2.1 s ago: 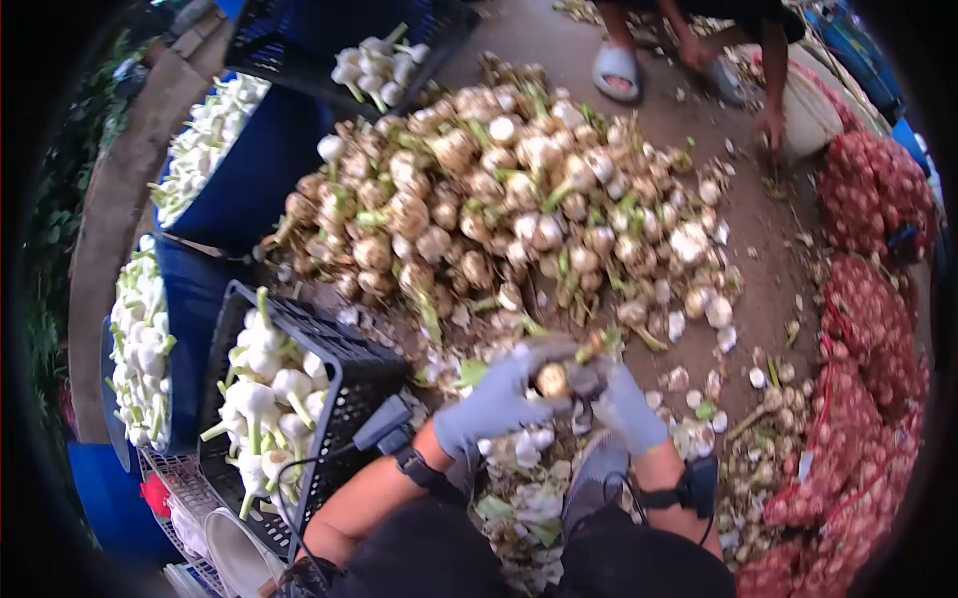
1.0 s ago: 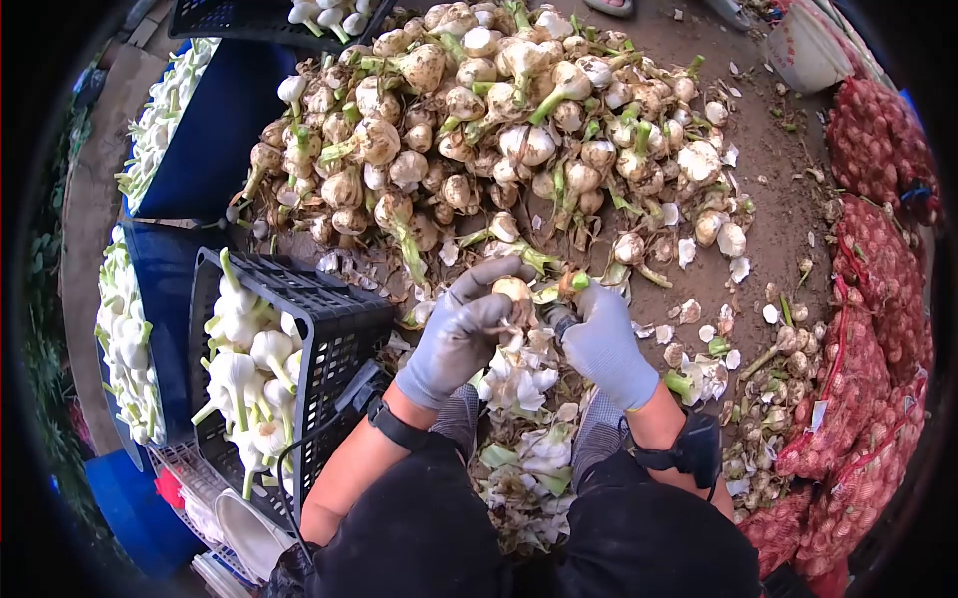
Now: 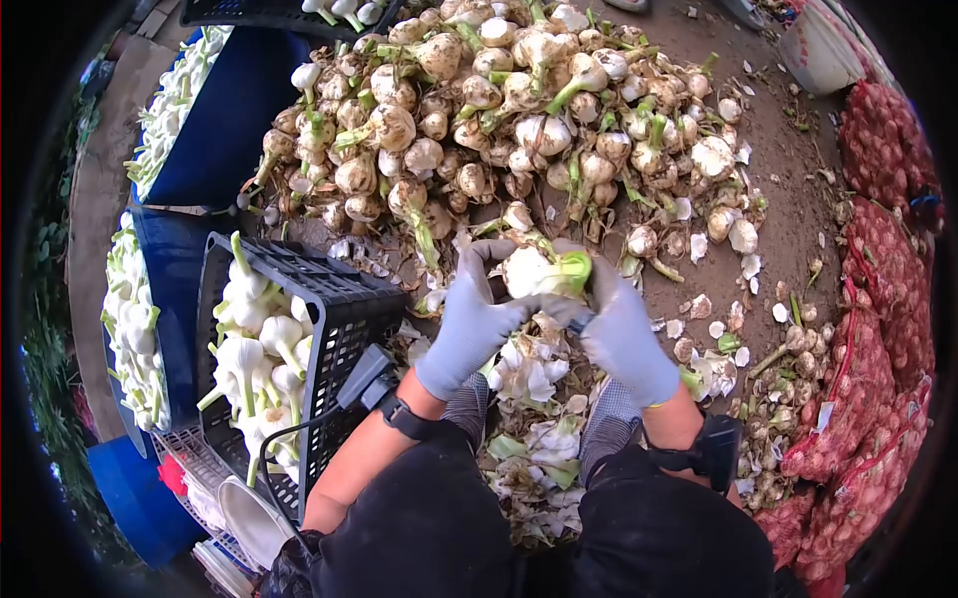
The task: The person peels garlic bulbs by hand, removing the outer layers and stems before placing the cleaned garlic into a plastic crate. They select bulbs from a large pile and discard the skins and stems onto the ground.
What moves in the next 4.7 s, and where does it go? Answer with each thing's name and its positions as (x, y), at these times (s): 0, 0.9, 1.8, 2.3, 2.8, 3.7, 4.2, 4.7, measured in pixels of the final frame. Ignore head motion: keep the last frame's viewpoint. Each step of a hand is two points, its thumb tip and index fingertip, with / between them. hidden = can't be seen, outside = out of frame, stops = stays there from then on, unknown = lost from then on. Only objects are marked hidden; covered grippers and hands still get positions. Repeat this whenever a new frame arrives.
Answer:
garlic bulb with stem: (528, 274) (533, 301) (530, 293) (504, 293) (194, 104) hidden hidden hidden
garlic bulb with stem: (642, 241) (642, 241) (642, 241) (642, 241) (642, 241) (548, 297) (529, 302) (505, 285)
small dark-handled knife: (576, 321) hidden (584, 301) (549, 311) (569, 312) (601, 314) (572, 308) (555, 316)
left hand: (543, 293)/(510, 244) (539, 325)/(535, 263) (512, 285)/(526, 258) (486, 261)/(506, 276) (216, 149)/(231, 118) (536, 299)/(542, 272) (543, 336)/(531, 272) (508, 300)/(508, 243)
right hand: (556, 297)/(556, 266) (570, 314)/(567, 283) (581, 267)/(561, 275) (554, 310)/(529, 280) (645, 279)/(635, 237) (583, 293)/(564, 255) (550, 286)/(548, 309) (542, 300)/(553, 298)

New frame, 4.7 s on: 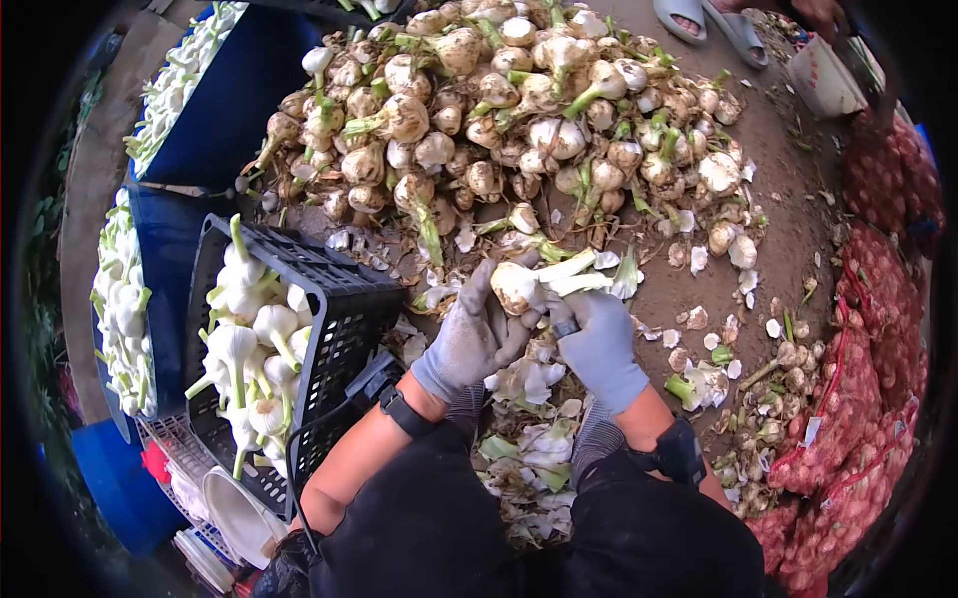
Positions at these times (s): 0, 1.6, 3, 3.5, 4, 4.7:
garlic bulb with stem: (515, 287) outside hidden hidden hidden hidden
garlic bulb with stem: (524, 218) (524, 218) (553, 306) (547, 308) (510, 297) (541, 296)
left hand: (521, 303)/(522, 244) outside (577, 329)/(577, 287) (583, 331)/(572, 289) (519, 314)/(516, 273) (555, 312)/(554, 283)
right hand: (550, 303)/(560, 302) (544, 317)/(529, 292) (591, 303)/(576, 323) (578, 308)/(578, 313) (579, 328)/(578, 314) (594, 324)/(599, 316)

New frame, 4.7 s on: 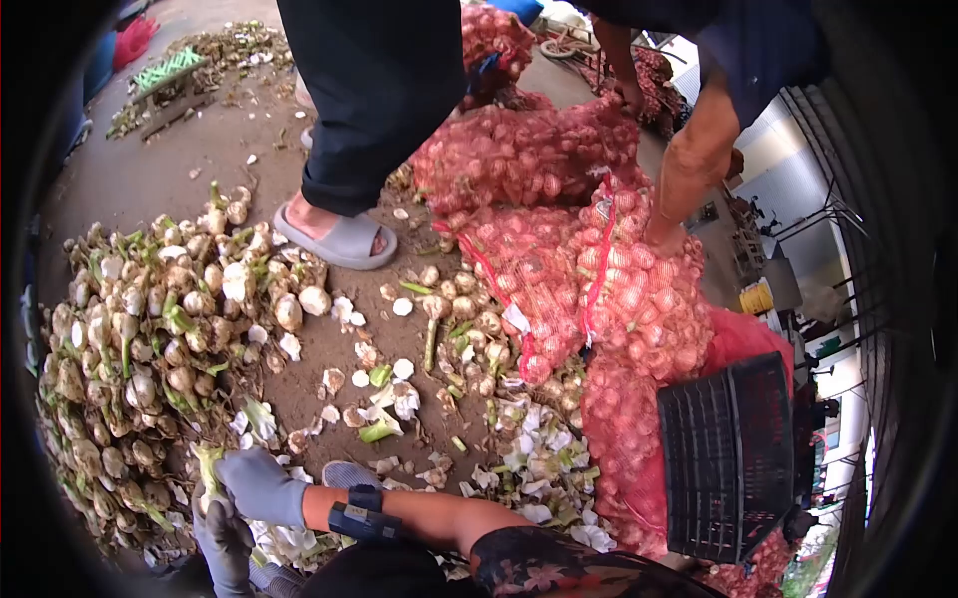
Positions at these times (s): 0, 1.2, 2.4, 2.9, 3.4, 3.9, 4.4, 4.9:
small dark-handled knife: hidden hidden hidden (216, 368) (238, 468) (236, 488) stops
left hand: (215, 504)/(211, 482) (225, 514)/(192, 479) unknown
right hand: (236, 488)/(234, 480) (236, 498)/(221, 478) (286, 517)/(254, 511) (211, 371)/(210, 351) (217, 470)/(208, 463) (213, 486)/(215, 493) (212, 487)/(216, 495) (216, 488)/(229, 494)

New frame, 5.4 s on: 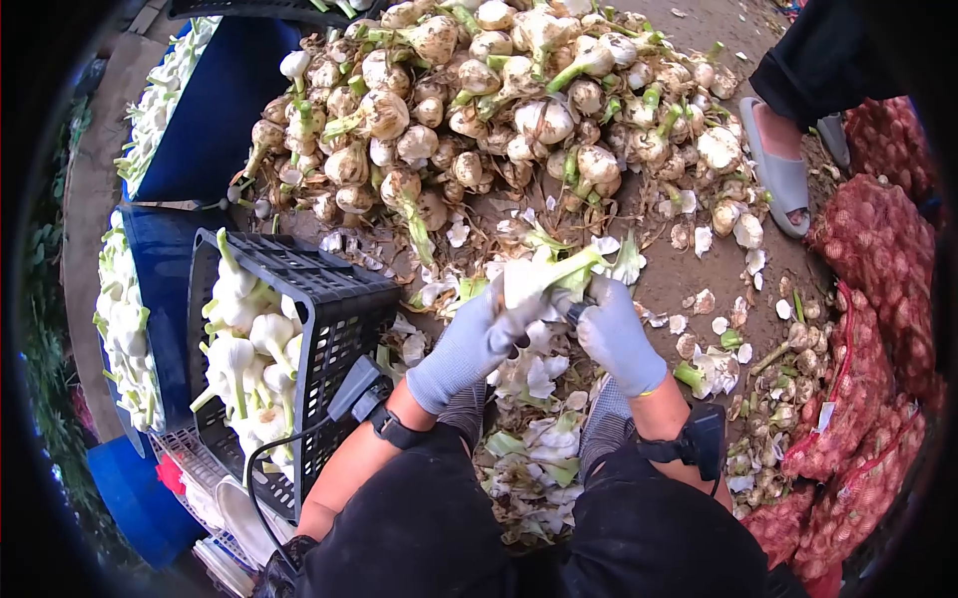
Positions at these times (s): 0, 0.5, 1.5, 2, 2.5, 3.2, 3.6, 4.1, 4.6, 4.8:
garlic bulb with stem: (522, 284) (519, 320) (495, 270) hidden hidden hidden hidden hidden hidden hidden
garlic bulb with stem: (648, 147) (648, 147) (648, 147) (653, 143) (574, 319) (543, 309) (528, 298) (487, 307) (464, 273) (334, 304)
small dark-handled knife: (572, 309) hidden hidden hidden (600, 317) (591, 312) (583, 328) (573, 345) hidden hidden
left hand: (526, 298)/(525, 272) (526, 306)/(536, 304) (447, 216)/(477, 214) (538, 185)/(553, 181) (575, 344)/(578, 281) (552, 324)/(551, 274) (500, 278)/(545, 271) (527, 302)/(514, 255) (453, 265)/(473, 243) (296, 300)/(305, 272)
right hand: (555, 303)/(546, 291) (576, 309)/(583, 300) (512, 389)/(499, 367) (659, 137)/(676, 142) (584, 290)/(572, 309) (573, 296)/(560, 305) (570, 303)/(574, 305) (557, 338)/(539, 319) (559, 452)/(530, 440) (602, 353)/(572, 321)

